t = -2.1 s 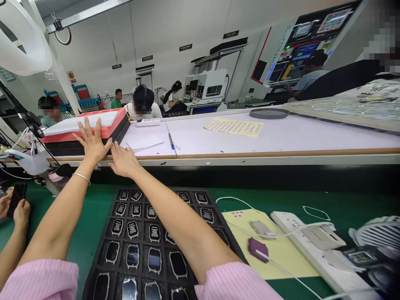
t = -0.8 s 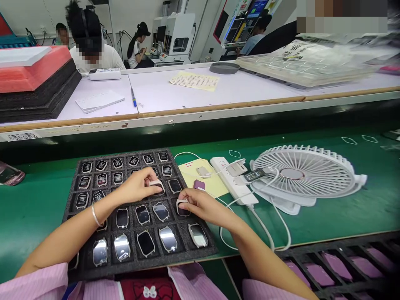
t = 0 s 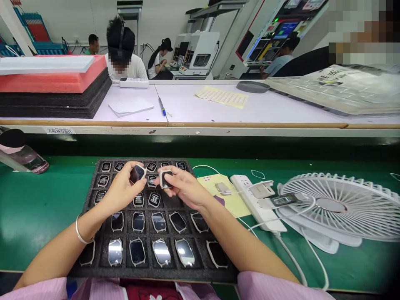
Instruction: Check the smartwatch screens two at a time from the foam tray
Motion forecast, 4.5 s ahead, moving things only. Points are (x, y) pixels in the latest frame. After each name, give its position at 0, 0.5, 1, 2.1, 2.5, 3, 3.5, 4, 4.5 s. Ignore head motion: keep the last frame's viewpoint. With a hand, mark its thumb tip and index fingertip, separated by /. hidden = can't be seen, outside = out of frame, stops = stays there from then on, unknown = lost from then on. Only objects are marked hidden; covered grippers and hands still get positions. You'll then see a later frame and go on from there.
silver-cased square smartwatch: (138, 173) (135, 179) (136, 181) (137, 182) (137, 182) (137, 182) (137, 183) (137, 183) (138, 178)
silver-cased square smartwatch: (166, 178) (149, 179) (152, 181) (153, 182) (153, 183) (154, 183) (154, 184) (154, 183) (154, 176)
right hand: (163, 173)/(159, 172) (154, 183)/(145, 171) (157, 184)/(146, 173) (158, 186)/(146, 174) (159, 186)/(147, 175) (159, 187)/(147, 175) (160, 186)/(148, 176) (160, 186)/(147, 175) (156, 179)/(149, 167)

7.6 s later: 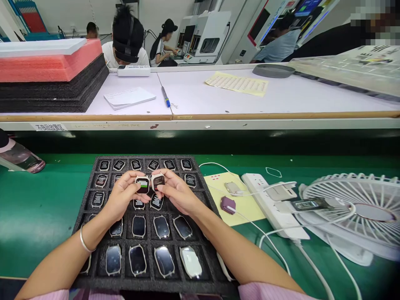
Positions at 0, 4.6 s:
silver-cased square smartwatch: (158, 182) (194, 188)
right hand: (154, 187)/(153, 176) (191, 193)/(178, 165)

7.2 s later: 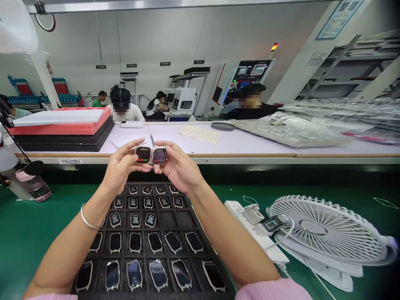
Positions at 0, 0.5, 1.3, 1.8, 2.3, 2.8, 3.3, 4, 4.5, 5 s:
silver-cased square smartwatch: (143, 154) (135, 129) (140, 155) (138, 209) (140, 211) (141, 212) (140, 211) (152, 217) (171, 219) (170, 219)
silver-cased square smartwatch: (159, 156) (154, 130) (158, 156) (154, 208) (155, 208) (156, 209) (159, 209) (172, 214) (188, 219) (186, 218)
left hand: (140, 157)/(144, 140) (141, 139)/(135, 116) (147, 162)/(141, 141) (146, 214)/(142, 199) (145, 214)/(143, 200) (144, 215)/(143, 202) (140, 217)/(142, 200) (156, 229)/(156, 211) (173, 233)/(172, 211) (97, 239)/(91, 238)
right hand: (162, 146)/(155, 146) (153, 137)/(151, 119) (158, 168)/(154, 145) (154, 212)/(149, 198) (153, 212)/(150, 200) (154, 215)/(150, 201) (163, 211)/(154, 201) (175, 223)/(167, 206) (188, 225)/(180, 211) (127, 247)/(128, 238)

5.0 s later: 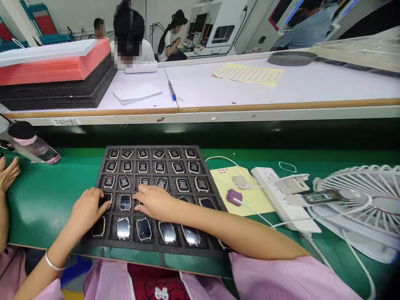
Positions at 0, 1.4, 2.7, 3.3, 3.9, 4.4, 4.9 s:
silver-cased square smartwatch: (106, 201) (141, 177) (142, 179) (142, 180) (142, 180) (142, 180) (144, 175)
silver-cased square smartwatch: (125, 202) (156, 178) (159, 178) (159, 178) (158, 179) (159, 179) (160, 173)
left hand: (108, 199)/(102, 197) (150, 178)/(146, 168) (150, 181)/(148, 172) (150, 182)/(148, 173) (150, 181)/(148, 172) (150, 182)/(148, 172) (152, 180)/(147, 169)
right hand: (136, 207)/(137, 199) (162, 179)/(151, 168) (165, 179)/(155, 171) (166, 180)/(156, 171) (165, 180)/(156, 172) (165, 180)/(156, 172) (165, 172)/(156, 165)

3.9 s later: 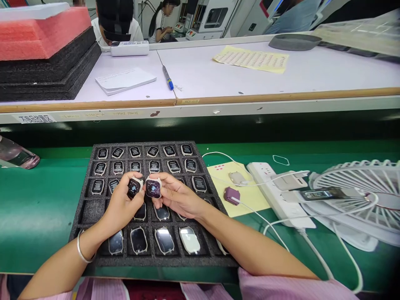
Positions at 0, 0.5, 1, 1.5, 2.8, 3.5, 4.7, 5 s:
silver-cased square smartwatch: (134, 187) (134, 187) (136, 182) (141, 182) (143, 186) (144, 186) stops
silver-cased square smartwatch: (153, 188) (153, 188) (154, 179) (158, 180) (159, 184) stops
right hand: (161, 190)/(150, 178) (161, 190)/(150, 178) (160, 179)/(150, 168) (157, 185)/(153, 170) (156, 190)/(154, 176) (155, 189)/(156, 175) (158, 187)/(156, 176) (157, 187)/(156, 178)

